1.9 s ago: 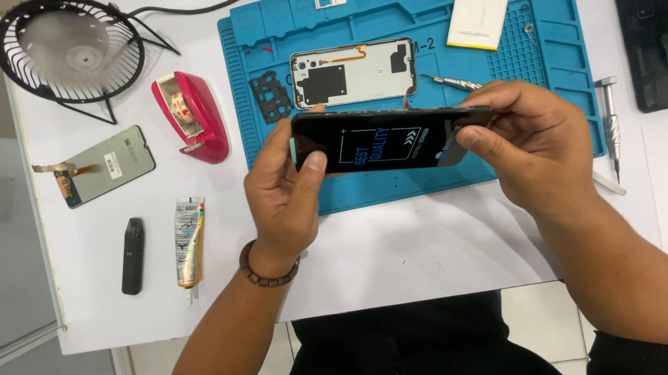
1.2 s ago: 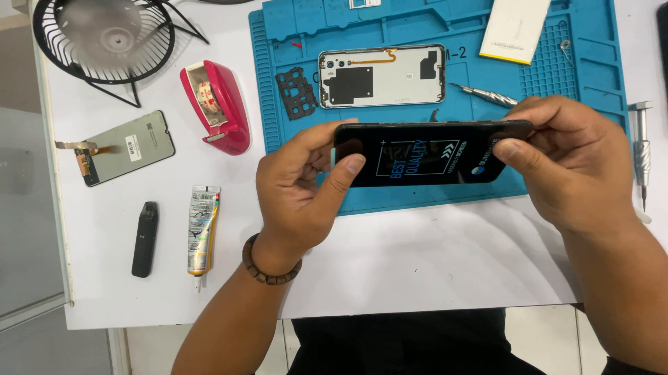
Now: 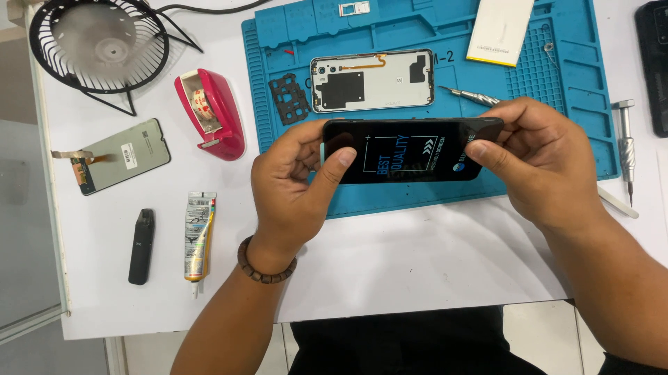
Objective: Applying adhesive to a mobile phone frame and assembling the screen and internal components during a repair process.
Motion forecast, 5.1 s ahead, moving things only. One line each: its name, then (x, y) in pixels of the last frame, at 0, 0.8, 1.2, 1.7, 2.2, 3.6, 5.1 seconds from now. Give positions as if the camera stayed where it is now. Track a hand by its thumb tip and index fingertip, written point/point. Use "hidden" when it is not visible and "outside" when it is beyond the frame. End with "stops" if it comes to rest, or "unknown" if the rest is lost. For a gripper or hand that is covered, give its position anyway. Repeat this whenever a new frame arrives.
black phone frame with screen: (411, 151) (405, 148) (403, 143) (395, 157) (361, 163) (392, 187) (388, 186)
left hand: (349, 153)/(341, 126) (346, 147)/(333, 116) (348, 147)/(338, 110) (329, 145)/(297, 104) (347, 194)/(342, 109) (392, 248)/(356, 132) (388, 237)/(367, 122)
right hand: (472, 147)/(480, 128) (469, 149)/(474, 121) (464, 142)/(460, 122) (454, 185)/(468, 178) (432, 205)/(430, 205) (397, 212)/(399, 196) (400, 207)/(389, 192)

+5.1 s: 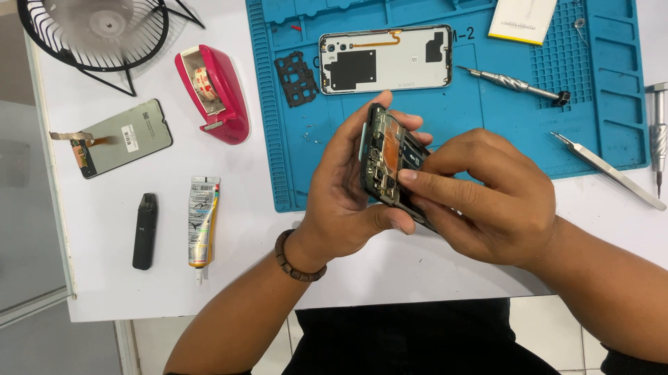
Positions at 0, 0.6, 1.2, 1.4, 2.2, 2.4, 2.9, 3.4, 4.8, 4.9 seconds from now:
black phone frame with screen: (405, 172) (404, 171) (385, 158) (392, 143) (412, 113) (410, 115) (408, 120) (407, 129) (385, 150) (385, 150)
left hand: (404, 227)/(384, 101) (408, 233)/(382, 101) (357, 203)/(352, 79) (358, 175)/(361, 95) (402, 164)/(395, 123) (399, 160)/(394, 129) (395, 155)/(387, 150) (395, 154)/(384, 156) (392, 147)/(395, 131) (383, 149)/(388, 139)
right hand: (417, 195)/(406, 179) (421, 199)/(406, 179) (429, 177)/(410, 136) (432, 167)/(420, 143) (423, 156)/(434, 129) (419, 160)/(432, 133) (415, 164)/(426, 138) (414, 170)/(412, 128) (416, 177)/(399, 152) (410, 178)/(399, 161)

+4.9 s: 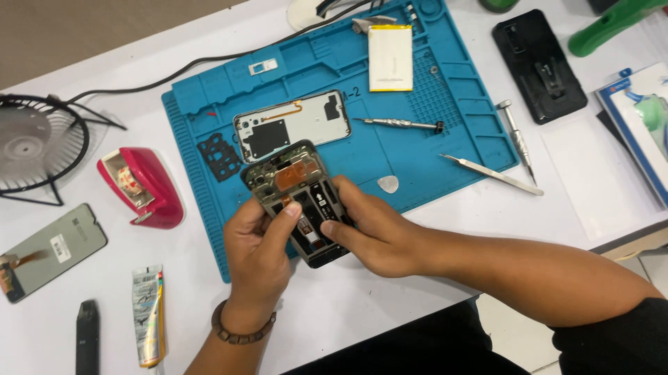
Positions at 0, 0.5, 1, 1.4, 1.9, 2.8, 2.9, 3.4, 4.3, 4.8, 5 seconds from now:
black phone frame with screen: (300, 204) (296, 209) (349, 225) (361, 232) (341, 229) (322, 218) (281, 231) (89, 310) (106, 291) (132, 282) (133, 288)
left hand: (295, 204)/(299, 194) (283, 210)/(286, 204) (332, 221)/(334, 201) (345, 225)/(349, 207) (333, 221)/(338, 201) (302, 217)/(303, 194) (259, 227)/(256, 200) (57, 321)/(43, 292) (83, 281)/(76, 268) (119, 273)/(130, 255) (120, 277)/(135, 265)
right hand: (327, 222)/(316, 209) (326, 229)/(324, 216) (382, 253)/(379, 239) (387, 255)/(381, 242) (368, 247)/(344, 221) (346, 245)/(342, 215) (341, 237)/(324, 194) (142, 210)/(151, 213) (155, 229)/(155, 229) (156, 225)/(167, 225) (165, 224)/(174, 220)

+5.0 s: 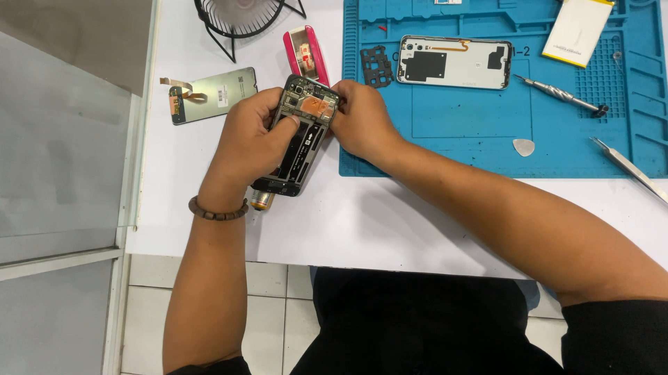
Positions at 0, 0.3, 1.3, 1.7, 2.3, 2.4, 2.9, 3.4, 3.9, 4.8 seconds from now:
black phone frame with screen: (296, 135) (295, 137) (406, 172) (431, 172) (434, 155) (434, 156) (445, 163) stops
left hand: (293, 121)/(306, 116) (291, 119)/(305, 115) (404, 147)/(423, 122) (425, 146)/(449, 120) (425, 137)/(431, 116) (425, 146)/(422, 115) (435, 165)/(436, 125) (436, 159)/(433, 125) (435, 156)/(434, 126) (433, 157)/(432, 134)
right hand: (321, 103)/(325, 105) (323, 108)/(326, 108) (452, 125)/(462, 109) (473, 132)/(463, 131) (478, 160)/(478, 155) (479, 154)/(475, 154) (457, 154)/(455, 163) (453, 152)/(452, 157) (454, 152)/(455, 156) (454, 150)/(459, 151)

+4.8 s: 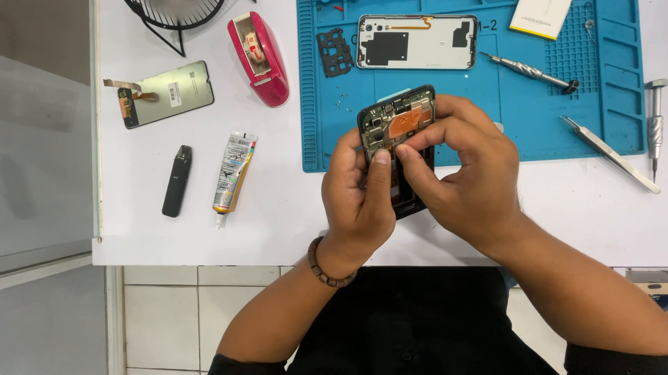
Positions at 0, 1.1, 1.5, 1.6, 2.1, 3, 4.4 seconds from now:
black phone frame with screen: (398, 154) (398, 156) (385, 146) (387, 144) (401, 151) (398, 158) (400, 167)
left hand: (381, 153)/(382, 128) (385, 152)/(384, 131) (363, 145)/(362, 117) (367, 148)/(364, 114) (382, 166)/(367, 113) (382, 183)/(357, 95) (382, 195)/(357, 110)
right hand: (403, 144)/(408, 146) (413, 144)/(442, 126) (388, 184)/(399, 137) (378, 194)/(390, 135) (399, 207)/(394, 145) (404, 211)/(390, 164) (403, 224)/(401, 138)

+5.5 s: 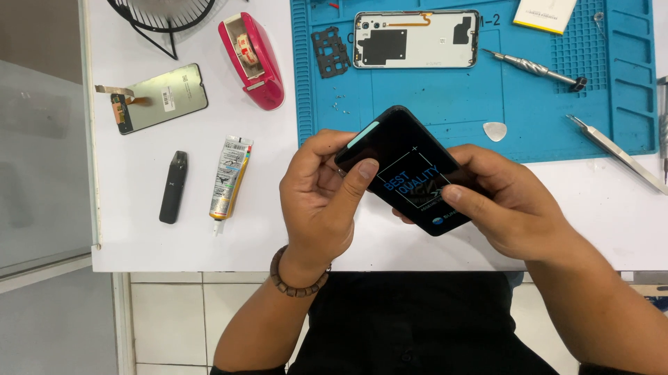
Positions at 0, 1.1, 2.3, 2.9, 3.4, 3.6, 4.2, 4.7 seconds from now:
black phone frame with screen: (410, 171) (404, 180) (448, 154) (435, 163) (422, 157) (422, 153) (403, 149) (370, 147)
left hand: (370, 165)/(358, 142) (342, 165)/(338, 146) (298, 157)/(308, 150) (374, 184)/(364, 149) (357, 160)/(353, 137) (364, 162)/(355, 130) (406, 176)/(369, 109) (362, 175)/(342, 98)
right hand: (451, 194)/(425, 179) (461, 201)/(449, 179) (505, 168)/(481, 144) (499, 175)/(478, 149) (484, 170)/(464, 147) (480, 167)/(459, 148) (449, 186)/(443, 175) outside

